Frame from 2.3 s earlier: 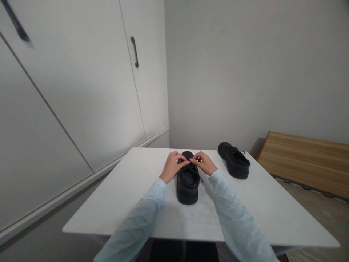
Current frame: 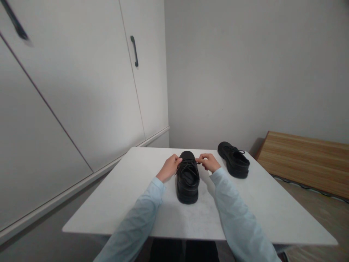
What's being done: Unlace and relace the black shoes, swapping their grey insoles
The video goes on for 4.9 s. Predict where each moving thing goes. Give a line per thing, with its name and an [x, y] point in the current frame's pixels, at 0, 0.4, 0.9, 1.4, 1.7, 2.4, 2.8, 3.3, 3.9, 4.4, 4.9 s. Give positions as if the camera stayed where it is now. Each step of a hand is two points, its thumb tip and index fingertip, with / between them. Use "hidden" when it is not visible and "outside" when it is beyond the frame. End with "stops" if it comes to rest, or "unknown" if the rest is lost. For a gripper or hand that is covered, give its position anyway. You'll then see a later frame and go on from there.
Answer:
left hand: [181, 159]/[180, 163] [181, 162]/[178, 166] [183, 163]/[178, 168] [184, 159]/[182, 159] [188, 164]/[186, 163] [188, 159]/[186, 162] [190, 162]/[187, 159] [190, 163]/[188, 162] [189, 162]/[189, 161] [184, 157]/[184, 159] [176, 152]/[175, 155]
right hand: [193, 158]/[200, 163] [196, 162]/[202, 164] [196, 163]/[202, 166] [193, 156]/[200, 160] [189, 174]/[193, 169] [190, 161]/[191, 162] [190, 159]/[191, 160] [189, 158]/[191, 160] [193, 159]/[194, 160] [195, 158]/[198, 160] [202, 154]/[204, 158]

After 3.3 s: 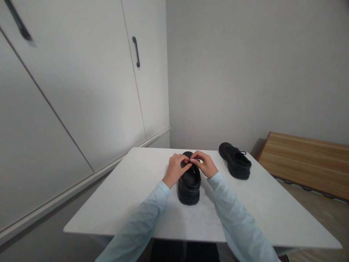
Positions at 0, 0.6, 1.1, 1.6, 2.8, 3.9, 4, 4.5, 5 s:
left hand: [191, 164]/[189, 163] [190, 163]/[190, 162] [184, 158]/[185, 160] [177, 153]/[176, 156] [173, 148]/[172, 155] [191, 170]/[187, 165] [190, 169]/[186, 165] stops
right hand: [190, 159]/[192, 161] [193, 160]/[195, 161] [196, 159]/[198, 161] [203, 155]/[204, 159] [207, 152]/[209, 158] [197, 156]/[201, 156] [195, 157]/[198, 158] [191, 165]/[196, 166] [191, 169]/[192, 171]

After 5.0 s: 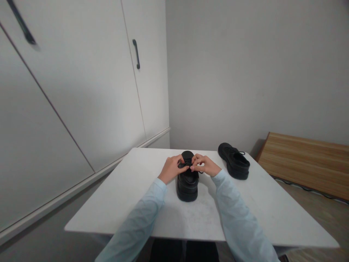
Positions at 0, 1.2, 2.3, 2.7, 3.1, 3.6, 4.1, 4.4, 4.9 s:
black shoelace: [189, 166] [188, 162] [188, 159] stops
left hand: [188, 168]/[183, 165] [180, 164]/[184, 164] [185, 159]/[188, 158] [187, 161]/[187, 161] [185, 161]/[185, 162] [187, 159]/[188, 160] stops
right hand: [190, 168]/[191, 171] [193, 157]/[191, 159] [192, 159]/[191, 160] [191, 159]/[190, 160] [191, 159]/[189, 160] [191, 161]/[189, 161] stops

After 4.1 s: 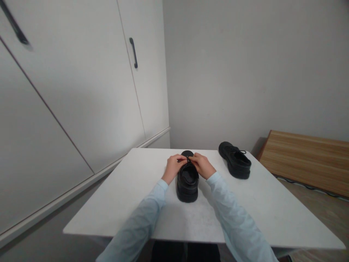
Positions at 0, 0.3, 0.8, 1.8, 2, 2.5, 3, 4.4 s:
left hand: [186, 161]/[188, 160] [187, 161]/[188, 160] [187, 161]/[187, 161] [187, 161]/[187, 163] [187, 162]/[187, 163] [184, 162]/[184, 164] [185, 162]/[183, 166] [183, 165]/[179, 168]
right hand: [191, 160]/[187, 164] [191, 161]/[188, 164] [190, 160]/[187, 163] [190, 160]/[189, 161] [191, 161]/[191, 161] [194, 161]/[195, 163] [192, 161]/[195, 164] [195, 165]/[200, 167]

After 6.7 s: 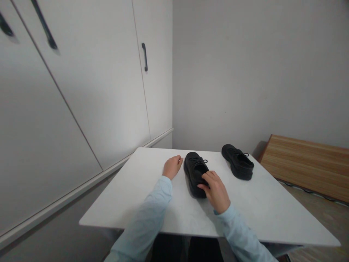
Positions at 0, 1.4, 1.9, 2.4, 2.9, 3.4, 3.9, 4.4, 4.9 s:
black leather shoe: [196, 175] [221, 158] [221, 158] [221, 158] [221, 158] [221, 158] [221, 158] [216, 157] [195, 174]
black shoelace: [198, 161] [222, 150] [222, 150] [223, 150] [223, 150] [223, 150] [222, 150] [217, 147] [195, 163]
left hand: [183, 159]/[181, 163] [182, 160]/[181, 163] [182, 160]/[181, 163] [182, 160]/[181, 163] [187, 167]/[187, 169] [187, 167]/[187, 170] [186, 168]/[187, 170] [184, 163]/[184, 165] [184, 157]/[185, 156]
right hand: [201, 182]/[200, 184] [226, 164]/[226, 163] [227, 162]/[227, 155] [212, 170]/[208, 168] [196, 187]/[193, 187] [225, 162]/[225, 154] [224, 164]/[224, 160] [215, 167]/[214, 166] [194, 192]/[194, 189]

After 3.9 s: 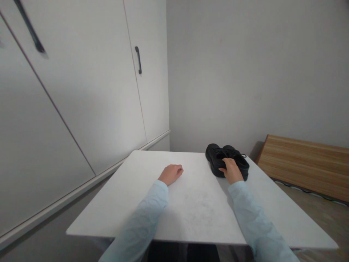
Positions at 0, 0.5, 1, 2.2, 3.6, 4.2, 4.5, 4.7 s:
black leather shoe: [216, 160] [211, 159] [189, 177] [186, 183] stops
black shoelace: [218, 151] [212, 148] [189, 165] [185, 166] [194, 168] [183, 164] [183, 168] [186, 167]
left hand: [182, 171]/[182, 173] [179, 166]/[179, 168] [179, 159]/[180, 158] [182, 161]/[187, 159] [187, 170]/[189, 166] [170, 154]/[170, 155] [168, 153]/[167, 154] [183, 162]/[181, 163]
right hand: [220, 165]/[220, 162] [211, 169]/[210, 168] [188, 196]/[189, 193] [186, 170]/[186, 164] [203, 154]/[203, 159] [190, 170]/[189, 168] stops

